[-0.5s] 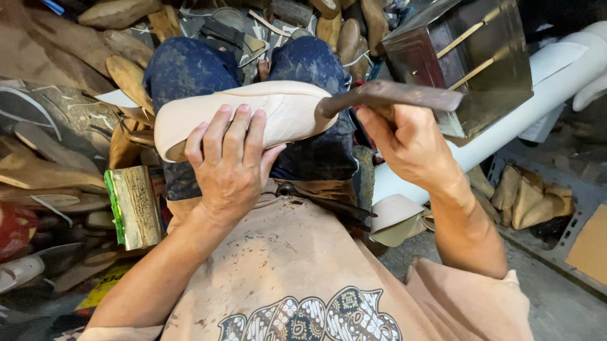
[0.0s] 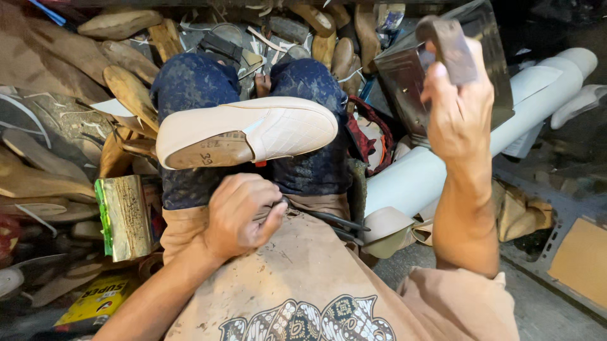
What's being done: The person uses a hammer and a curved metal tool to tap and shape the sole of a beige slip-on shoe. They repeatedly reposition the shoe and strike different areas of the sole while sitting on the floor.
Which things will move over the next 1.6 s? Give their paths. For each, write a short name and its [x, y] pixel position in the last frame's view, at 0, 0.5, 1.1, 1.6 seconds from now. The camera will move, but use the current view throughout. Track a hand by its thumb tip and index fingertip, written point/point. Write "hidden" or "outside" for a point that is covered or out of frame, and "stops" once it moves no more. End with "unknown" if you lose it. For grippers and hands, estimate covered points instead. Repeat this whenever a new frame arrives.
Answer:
beige slip-on shoe on a wooden last: [249, 131] [207, 119] [224, 138] [222, 145]
dark metal pincers: [324, 219] [324, 219] [306, 210] [344, 212]
left hand: [284, 192]/[275, 188] [170, 129]/[220, 81] [178, 130]/[226, 104] [175, 134]/[223, 109]
right hand: [437, 63]/[433, 43] outside [320, 199]/[331, 193] [351, 201]/[330, 201]

